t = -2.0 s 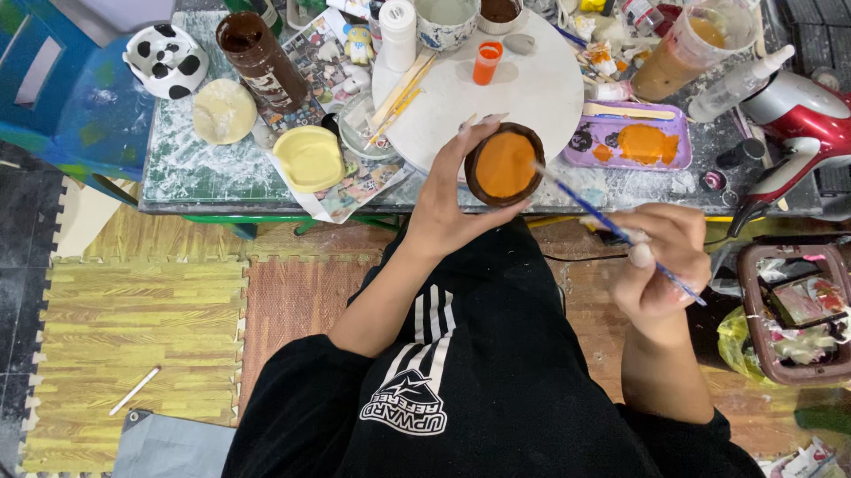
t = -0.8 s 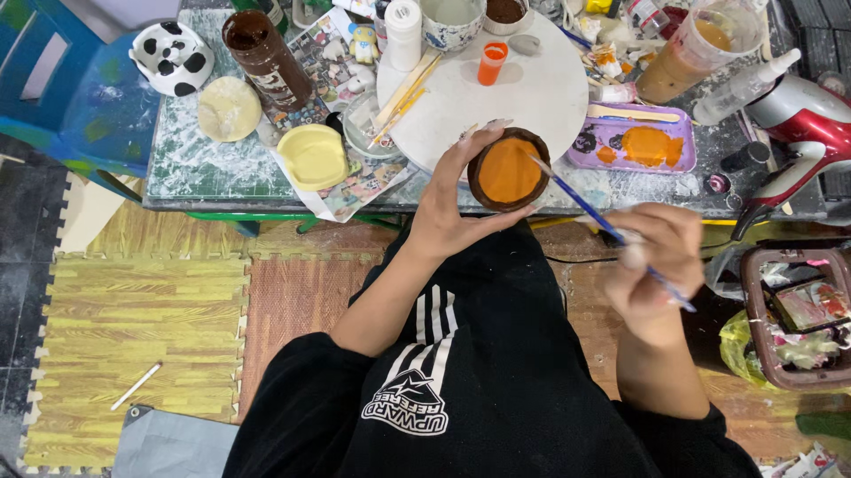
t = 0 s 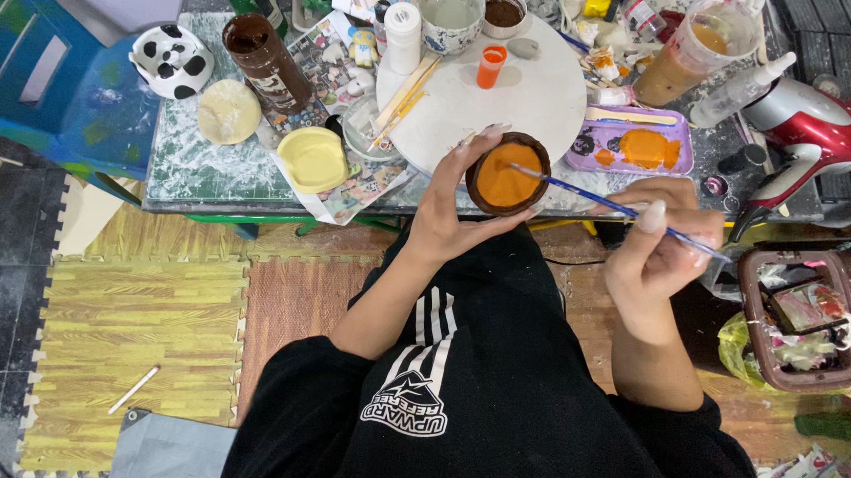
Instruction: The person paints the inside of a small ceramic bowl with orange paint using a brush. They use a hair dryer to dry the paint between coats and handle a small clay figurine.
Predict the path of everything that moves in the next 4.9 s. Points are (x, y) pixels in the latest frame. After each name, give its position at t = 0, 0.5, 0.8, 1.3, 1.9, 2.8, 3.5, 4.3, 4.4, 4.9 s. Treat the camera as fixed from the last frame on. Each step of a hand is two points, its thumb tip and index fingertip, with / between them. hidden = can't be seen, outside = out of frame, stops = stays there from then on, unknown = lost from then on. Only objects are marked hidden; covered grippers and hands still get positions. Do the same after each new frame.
blue paintbrush: (620, 210) (619, 216) (625, 231) (565, 252) (609, 251) (589, 238) (601, 258) (627, 224) (605, 221) (592, 249)
left hand: (527, 210)/(465, 144) (526, 208)/(466, 144) (526, 207)/(465, 142) (519, 210)/(461, 139) (522, 211)/(462, 139) (524, 213)/(464, 122) stops
right hand: (646, 206)/(662, 216) (643, 217)/(661, 227) (650, 240)/(665, 245) (585, 259)/(576, 252) (626, 240)/(600, 242) (602, 252)/(604, 254) (615, 247)/(629, 255) (650, 216)/(660, 227) (625, 221)/(635, 231) (612, 238)/(605, 240)

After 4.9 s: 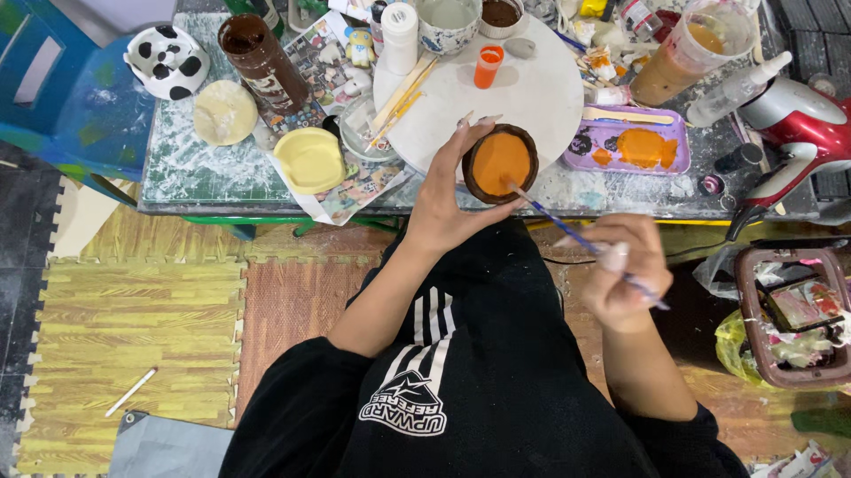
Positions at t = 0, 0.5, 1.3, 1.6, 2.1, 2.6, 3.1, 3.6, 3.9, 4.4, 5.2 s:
blue paintbrush: (588, 246) (602, 231) (589, 226) (604, 239) (599, 226) (645, 228) (596, 234) (616, 224) (605, 230) (615, 200) (581, 246)
right hand: (608, 235)/(602, 237) (622, 234)/(611, 234) (609, 231)/(599, 240) (625, 239)/(633, 242) (621, 230)/(630, 236) (691, 238)/(689, 240) (631, 232)/(640, 239) (636, 217)/(642, 229) (630, 217)/(636, 227) (652, 182)/(652, 203) (576, 261)/(591, 258)

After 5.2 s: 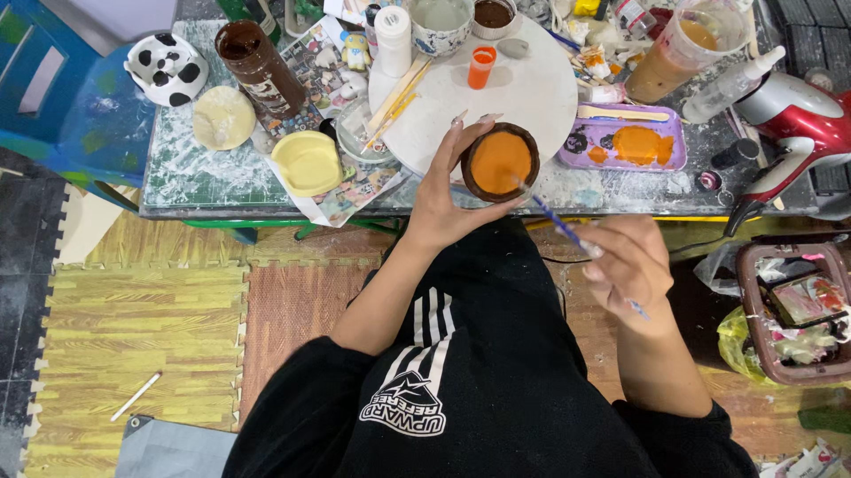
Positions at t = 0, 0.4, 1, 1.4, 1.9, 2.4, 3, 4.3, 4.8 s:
small brown bowl with orange inside: (500, 162) (500, 161) (492, 140) (491, 141) (490, 139) (486, 142) (478, 144) stops
blue paintbrush: (578, 244) (570, 236) (671, 162) (545, 103) (638, 148) stops
red and silver hair dryer: (793, 126) (793, 126) (793, 126) (793, 126) (793, 126) (841, 112) (736, 45) (537, 59) (535, 60)
left hand: (516, 204)/(457, 120) (514, 202)/(457, 118) (509, 179)/(462, 83) (510, 172)/(463, 85) (505, 174)/(452, 79) (497, 177)/(446, 78) (463, 194)/(422, 103) (466, 189)/(434, 115) (465, 189)/(432, 113)
right hand: (573, 260)/(587, 256) (579, 250)/(587, 250) (709, 183)/(692, 180) (539, 162)/(547, 131) (762, 176)/(830, 173) (819, 138)/(808, 143) (725, 109)/(756, 80) (587, 110)/(617, 66) (585, 107)/(613, 62)

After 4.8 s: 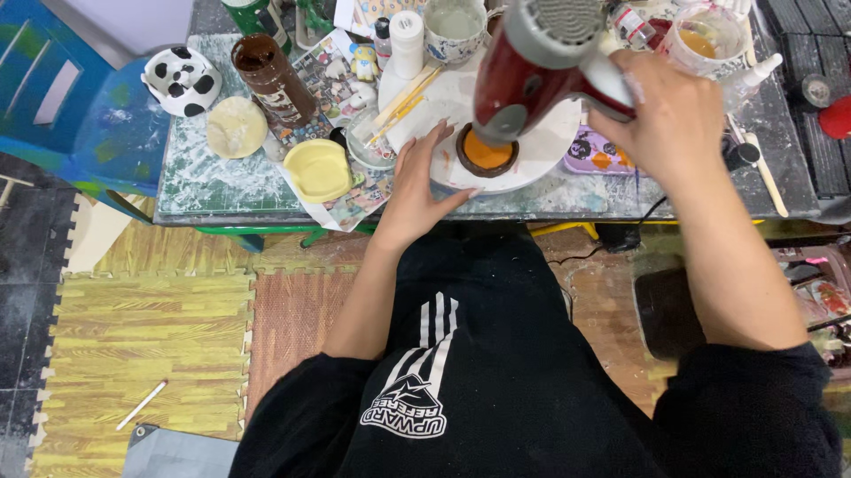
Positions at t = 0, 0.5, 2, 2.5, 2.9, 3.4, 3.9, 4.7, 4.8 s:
small brown bowl with orange inside: (487, 150) (487, 150) (535, 131) (572, 153) (566, 177) (554, 139) (508, 132) (522, 135) (524, 134)
red and silver hair dryer: (543, 66) (543, 74) (813, 108) (800, 118) stops
left hand: (474, 192)/(442, 119) (476, 192)/(443, 118) (542, 172)/(512, 90) (568, 201)/(555, 113) (559, 225)/(559, 132) (491, 167)/(494, 115) (453, 124)/(493, 101) (444, 111)/(511, 96) (441, 113)/(511, 98)
right hand: (592, 112)/(618, 68) (596, 123)/(623, 75) (782, 144)/(811, 143) (745, 144)/(714, 126) (628, 156)/(551, 137) (612, 125)/(564, 88) (520, 134)/(527, 87) (498, 178)/(558, 87) (498, 176)/(564, 86)

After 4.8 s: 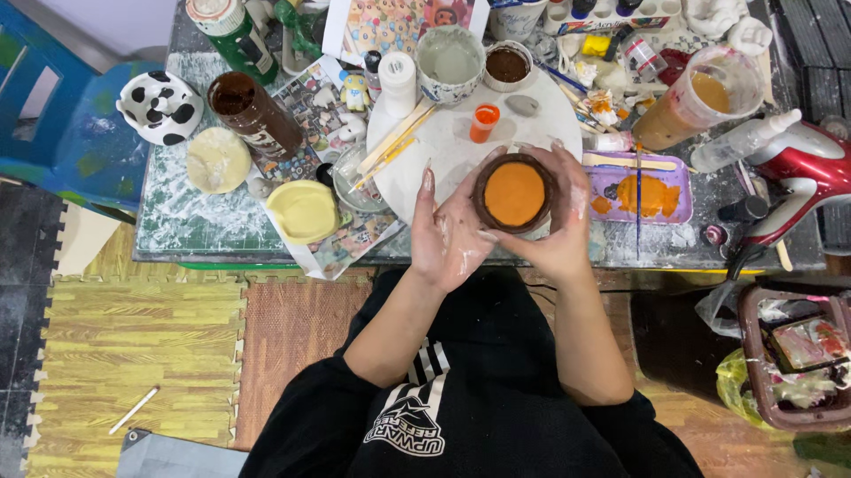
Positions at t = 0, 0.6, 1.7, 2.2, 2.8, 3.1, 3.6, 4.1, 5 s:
small brown bowl with orange inside: (515, 194) (555, 170) (536, 202) (534, 208) (529, 208) (512, 220) (523, 233) (502, 239) (519, 225)
left hand: (427, 169)/(503, 153) (460, 225)/(437, 167) (486, 221)/(444, 153) (505, 243)/(462, 160) (514, 255)/(457, 162) (530, 257)/(478, 173) (494, 211)/(430, 146) (440, 224)/(482, 181) (468, 217)/(506, 200)
right hand: (486, 232)/(559, 147) (625, 183)/(522, 161) (598, 210)/(502, 190) (596, 211)/(503, 189) (593, 217)/(496, 190) (577, 220)/(493, 192) (585, 250)/(511, 200) (462, 273)/(534, 212) (495, 271)/(591, 229)

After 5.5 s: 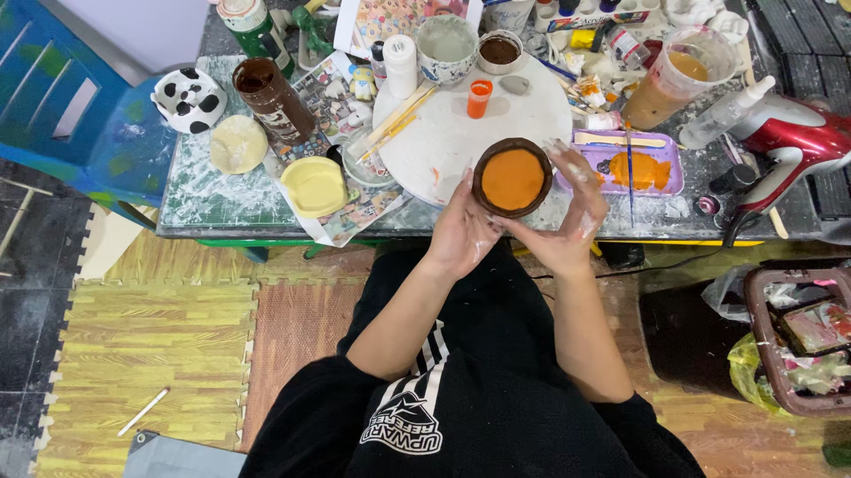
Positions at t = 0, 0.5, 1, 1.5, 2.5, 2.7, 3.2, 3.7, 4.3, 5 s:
small brown bowl with orange inside: (512, 178) (512, 175) (510, 178) (513, 175) (497, 161) (498, 164) stops
small orange paint pot: (479, 98) (479, 98) (479, 98) (479, 98) (479, 98) (479, 98) (479, 98) (499, 93) (556, 98) (523, 106)
small black and pink cap: (706, 204) (706, 204) (706, 204) (706, 204) (706, 204) (706, 204) (706, 204) (706, 204) (706, 204) (699, 177)
left hand: (465, 174)/(499, 166) (467, 176)/(499, 161) (466, 174)/(500, 160) (473, 166)/(493, 154) (463, 161)/(459, 122) (469, 164)/(462, 124) (480, 115)/(451, 61) (503, 106)/(483, 57) (558, 111)/(557, 78) (528, 119)/(522, 86)
right hand: (495, 218)/(563, 160) (495, 216)/(567, 164) (492, 216)/(545, 149) (494, 217)/(550, 145) (492, 195)/(537, 118) (493, 197)/(536, 119) (679, 143)/(704, 134) (714, 165)/(735, 159) (702, 218)/(732, 207) (692, 194)/(726, 183)

